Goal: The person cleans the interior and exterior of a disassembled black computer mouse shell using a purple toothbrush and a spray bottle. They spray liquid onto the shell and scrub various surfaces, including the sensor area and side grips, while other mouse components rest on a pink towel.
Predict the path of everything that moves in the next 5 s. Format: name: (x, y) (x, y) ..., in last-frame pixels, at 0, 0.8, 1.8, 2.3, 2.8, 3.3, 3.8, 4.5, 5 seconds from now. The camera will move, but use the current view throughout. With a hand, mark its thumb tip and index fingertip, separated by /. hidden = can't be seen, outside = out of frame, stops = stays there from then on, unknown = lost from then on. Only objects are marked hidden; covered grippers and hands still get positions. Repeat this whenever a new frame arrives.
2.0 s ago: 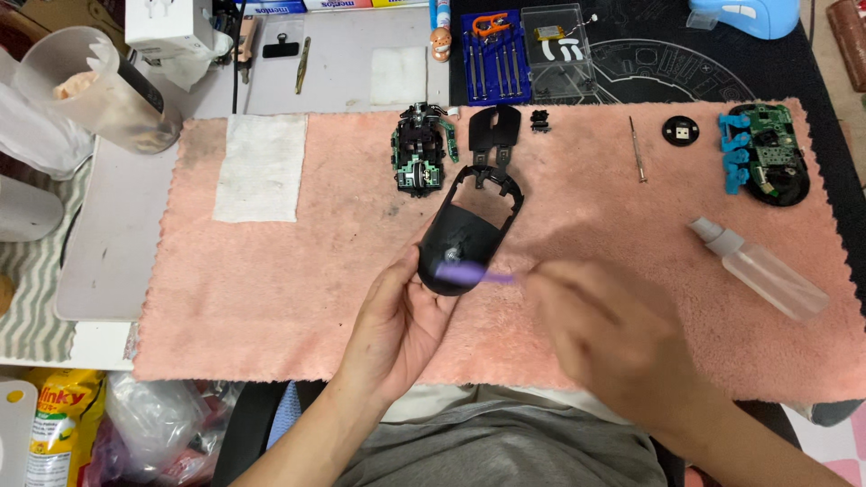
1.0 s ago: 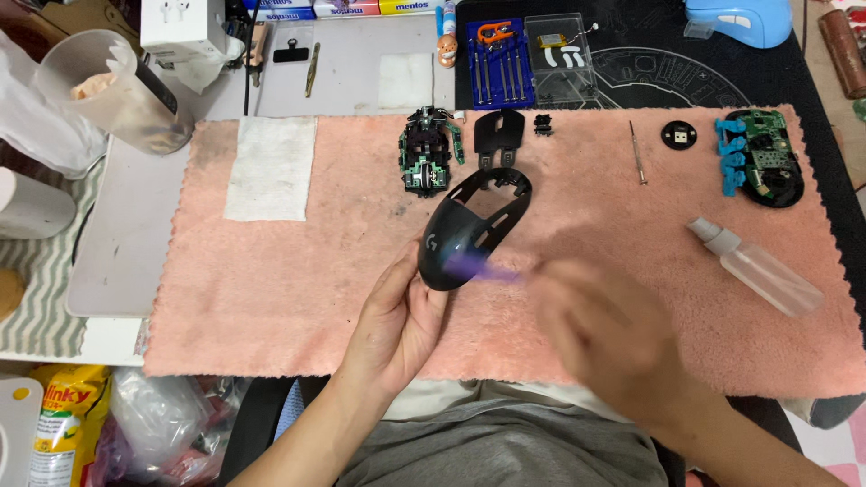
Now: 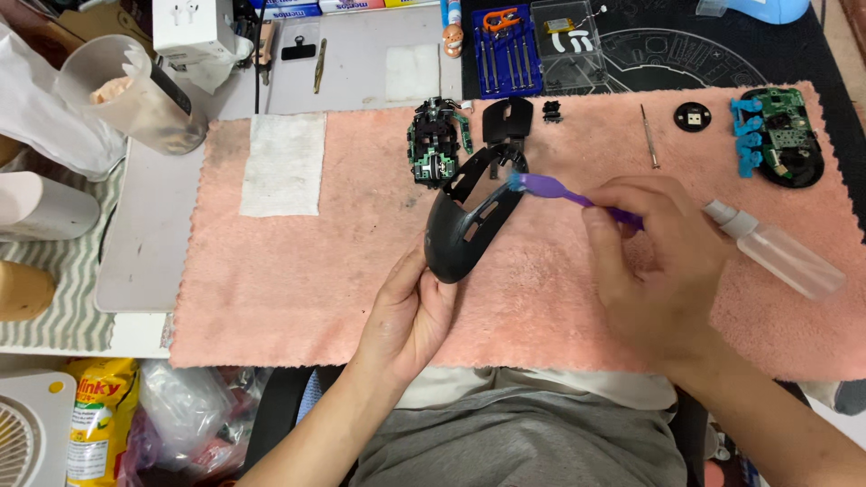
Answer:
black mouse shell: (474, 214) (481, 214) (489, 214) (486, 224) (491, 228) (491, 226) (512, 229) (536, 238) (541, 238)
purple toothbrush: (586, 202) (576, 218) (526, 282) (542, 280) (553, 252) (565, 238) (585, 244) (607, 241) (618, 234)
left hand: (428, 241)/(450, 214) (430, 240)/(444, 226) (439, 244)/(449, 201) (436, 244)/(448, 200) (450, 249)/(462, 204) (458, 254)/(473, 212) (510, 302)/(498, 219) (521, 307)/(526, 237) (525, 311)/(530, 238)
right hand: (582, 214)/(578, 213) (591, 220)/(587, 219) (540, 291)/(529, 279) (544, 291)/(550, 289) (581, 264)/(556, 262) (587, 248)/(573, 242) (609, 254)/(592, 244) (633, 247)/(614, 251) (638, 245)/(641, 245)

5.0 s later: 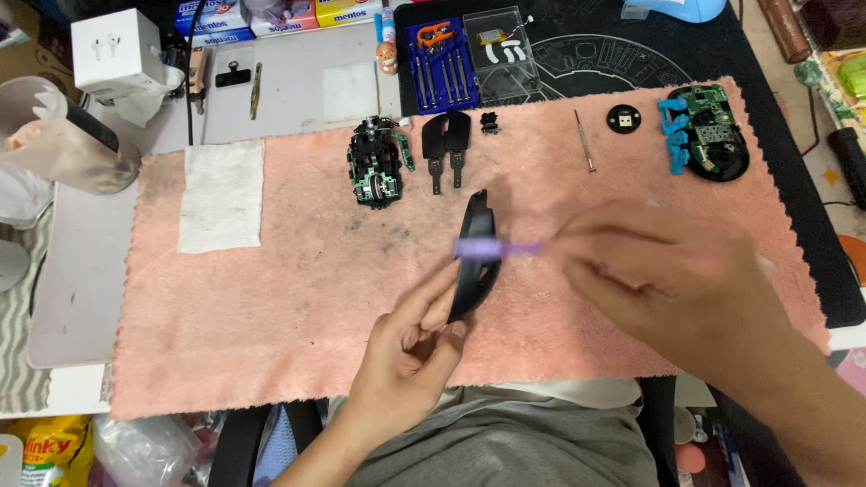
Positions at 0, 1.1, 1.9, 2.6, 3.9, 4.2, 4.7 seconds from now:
black mouse shell: (474, 256) (472, 254) (474, 255) (481, 257) (435, 241) stops
purple toothbrush: (540, 249) (530, 267) (551, 218) (566, 217) (497, 251) stops
left hand: (464, 330)/(463, 257) (461, 323)/(464, 256) (462, 321)/(468, 257) (464, 326)/(472, 264) (415, 302)/(415, 236) (409, 296)/(409, 229) (399, 293)/(407, 226)
right hand: (559, 258)/(562, 258) (548, 271)/(533, 270) (567, 219)/(555, 215) (585, 214)/(579, 213) (522, 251)/(507, 248) (521, 260)/(507, 242) (528, 249)/(510, 249)

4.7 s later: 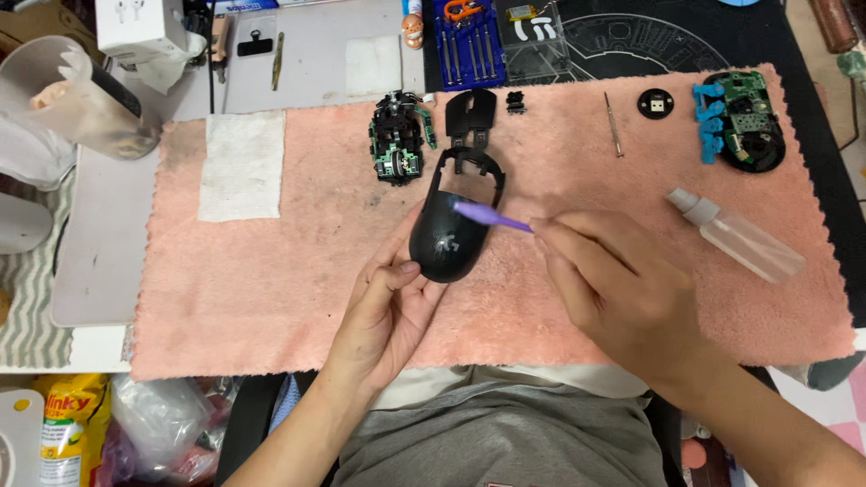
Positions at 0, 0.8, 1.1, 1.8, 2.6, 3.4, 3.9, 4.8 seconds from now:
black mouse shell: (456, 215) (447, 218) (435, 231) (448, 255) (443, 252) (409, 250) (415, 252) (416, 251)
purple toothbrush: (530, 229) (523, 266) (517, 283) (534, 263) (512, 273) (569, 224) (477, 294) (498, 236)
left hand: (423, 267)/(432, 202) (414, 279)/(429, 200) (427, 285)/(429, 251) (477, 320)/(466, 226) (460, 301)/(468, 255) (375, 272)/(436, 218) (394, 280)/(433, 219) (400, 274)/(422, 218)
right hand: (558, 228)/(540, 227) (553, 274)/(535, 284) (545, 280)/(528, 284) (560, 262)/(556, 269) (543, 272)/(530, 281) (586, 218)/(579, 225) (493, 309)/(472, 291) (509, 245)/(499, 232)

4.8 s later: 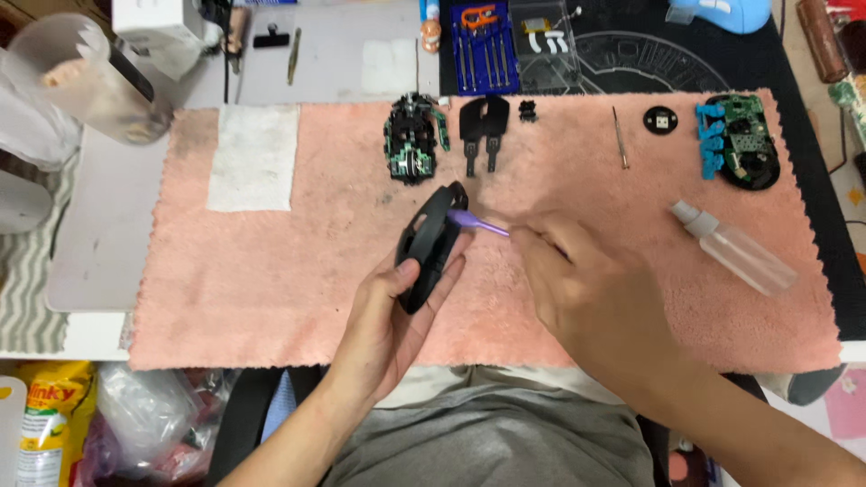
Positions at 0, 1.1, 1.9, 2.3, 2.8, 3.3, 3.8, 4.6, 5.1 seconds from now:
black mouse shell: (432, 246) (439, 244) (424, 240) (421, 237) (419, 237) (424, 240) (428, 253) (437, 272) (446, 274)
purple toothbrush: (513, 235) (476, 278) (448, 290) (457, 275) (451, 282) (465, 300) (471, 320) (486, 338) (493, 326)
left hand: (417, 267)/(437, 215) (434, 265)/(441, 215) (405, 254)/(438, 220) (399, 252)/(436, 224) (393, 251)/(437, 230) (394, 248)/(440, 216) (394, 258)/(446, 223) (412, 281)/(458, 243) (420, 282)/(460, 237)
right hand: (523, 244)/(514, 231) (489, 324)/(480, 263) (470, 332)/(454, 266) (484, 320)/(454, 253) (483, 342)/(451, 256) (487, 355)/(462, 301) (505, 355)/(474, 318) (507, 368)/(483, 341) (505, 345)/(550, 379)

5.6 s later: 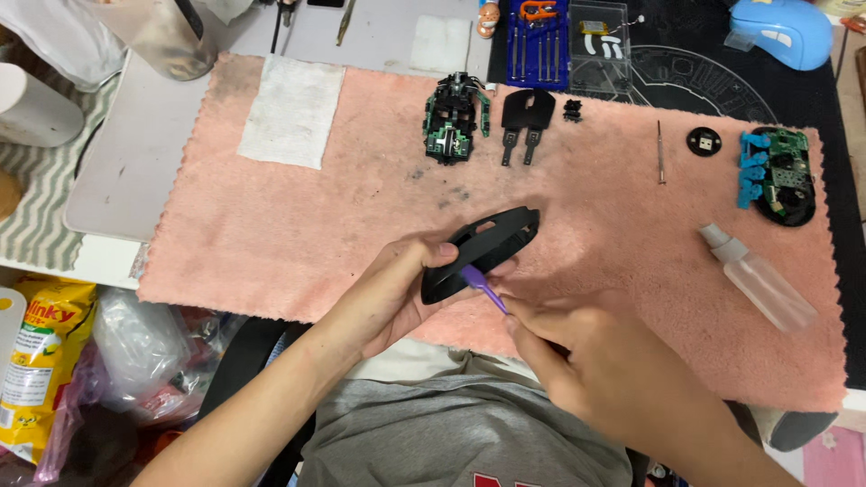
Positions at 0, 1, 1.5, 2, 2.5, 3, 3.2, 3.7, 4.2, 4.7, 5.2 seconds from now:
black mouse shell: (478, 253) (482, 255) (481, 254) (472, 242) (477, 244) (482, 249) (483, 251) (480, 246) (479, 243) (479, 242) (452, 236)
purple toothbrush: (506, 313) (506, 325) (505, 317) (501, 301) (541, 283) (531, 287) (528, 288) (524, 293) (532, 289) (545, 277) (524, 288)
left hand: (459, 253)/(504, 226) (462, 258)/(501, 228) (460, 254)/(501, 228) (446, 239)/(496, 204) (453, 242)/(501, 226) (462, 246)/(505, 226) (460, 249)/(501, 226) (458, 244)/(499, 222) (456, 242)/(495, 215) (460, 241)/(487, 209) (410, 235)/(470, 191)
right hand: (511, 331)/(496, 326) (514, 362)/(519, 376) (520, 350)/(519, 360) (510, 329)/(516, 353) (547, 312)/(565, 343) (534, 318)/(535, 315) (526, 318)/(515, 243) (525, 324)/(504, 263) (536, 316)/(548, 338) (550, 303)/(531, 261) (527, 311)/(504, 267)

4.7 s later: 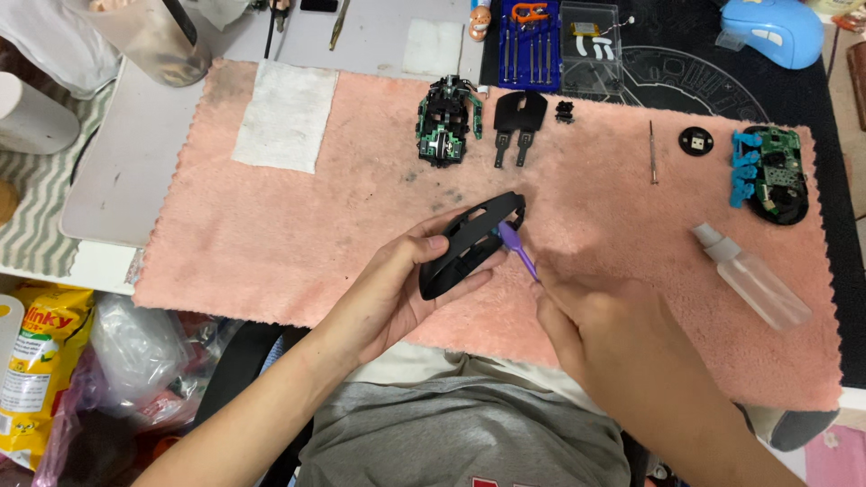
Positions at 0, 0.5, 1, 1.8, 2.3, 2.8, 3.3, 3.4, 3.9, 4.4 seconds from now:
black mouse shell: (471, 245) (442, 239) (450, 205) (413, 204) (404, 216) (401, 230) (398, 231) (397, 232) (402, 236) (413, 236)
purple toothbrush: (537, 279) (514, 290) (513, 261) (483, 293) (488, 271) (399, 318) (401, 319) (414, 314) (446, 297) (457, 289)
left hand: (450, 244)/(478, 212) (400, 239)/(461, 195) (416, 178)/(476, 159) (300, 163)/(437, 154) (300, 177)/(426, 174) (320, 191)/(380, 205) (330, 200)/(414, 192) (325, 203)/(414, 190) (332, 205)/(420, 199) (341, 203)/(429, 195)
right hand: (542, 305)/(524, 264) (517, 313)/(495, 270) (514, 279)/(508, 260) (486, 320)/(479, 294) (500, 304)/(494, 274) (405, 340)/(407, 344) (407, 343)/(415, 356) (421, 339)/(423, 343) (450, 329)/(444, 333) (462, 317)/(461, 320)

